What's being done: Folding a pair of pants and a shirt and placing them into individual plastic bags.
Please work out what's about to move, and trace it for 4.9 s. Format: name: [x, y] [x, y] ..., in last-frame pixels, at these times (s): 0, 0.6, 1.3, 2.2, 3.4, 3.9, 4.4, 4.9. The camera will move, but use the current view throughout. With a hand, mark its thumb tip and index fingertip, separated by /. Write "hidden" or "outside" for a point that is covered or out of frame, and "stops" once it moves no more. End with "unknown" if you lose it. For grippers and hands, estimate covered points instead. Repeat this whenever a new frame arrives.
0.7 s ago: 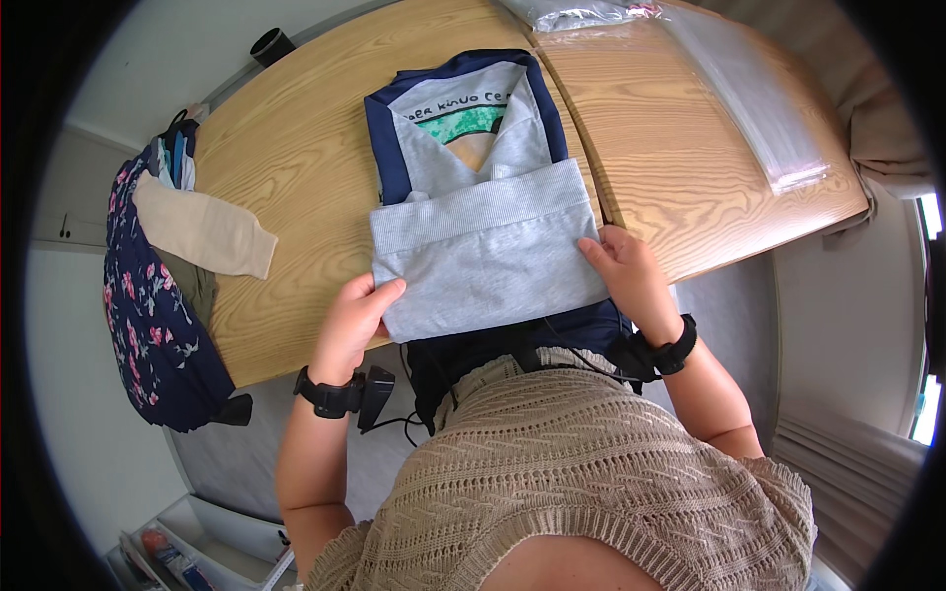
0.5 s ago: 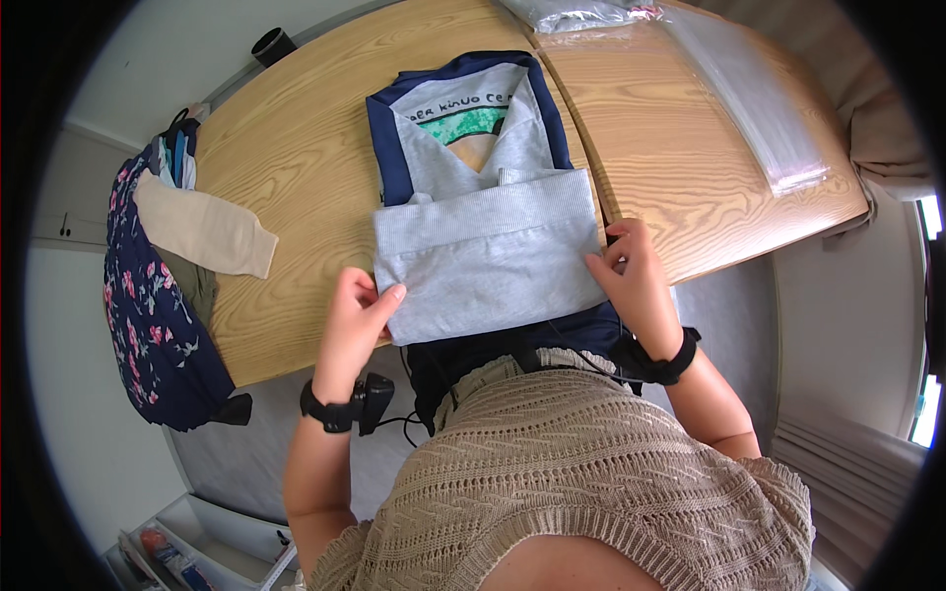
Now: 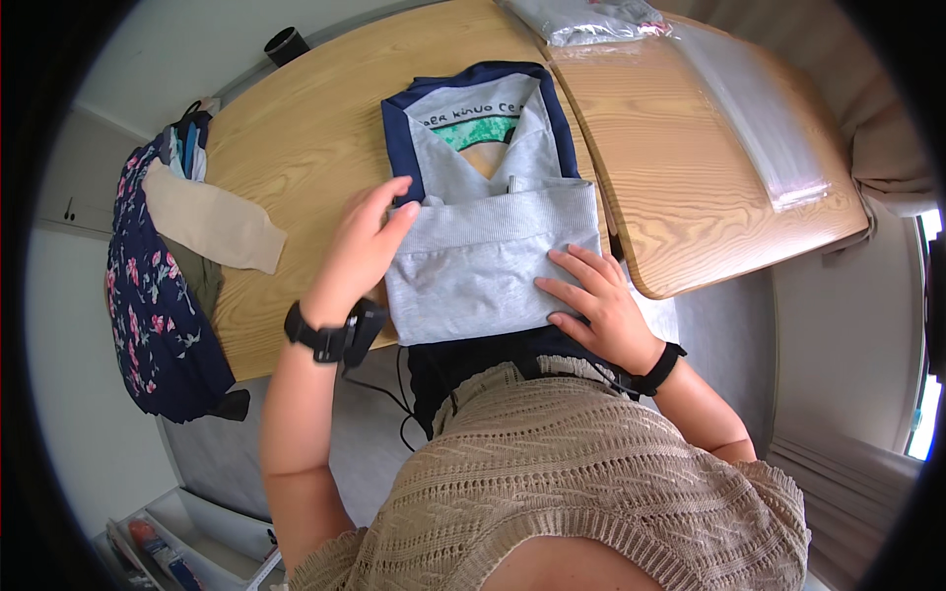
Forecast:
grey shirt with navy collar and sleeves: [488, 210] [485, 205] [490, 232] [461, 180] [467, 120] [473, 212] [471, 218] [479, 219]
left hand: [411, 209]/[406, 184] [434, 194]/[439, 174] [419, 347]/[427, 308] [396, 233]/[399, 220] [352, 205]/[344, 173] [399, 299]/[426, 252] [396, 274]/[395, 253] [426, 321]/[427, 288]
right hand: [557, 319]/[542, 283] [554, 318]/[540, 282] [604, 315]/[592, 282] [553, 166]/[551, 181] [604, 115]/[585, 98] [555, 273]/[527, 232] [545, 263]/[522, 231] [681, 208]/[676, 173]

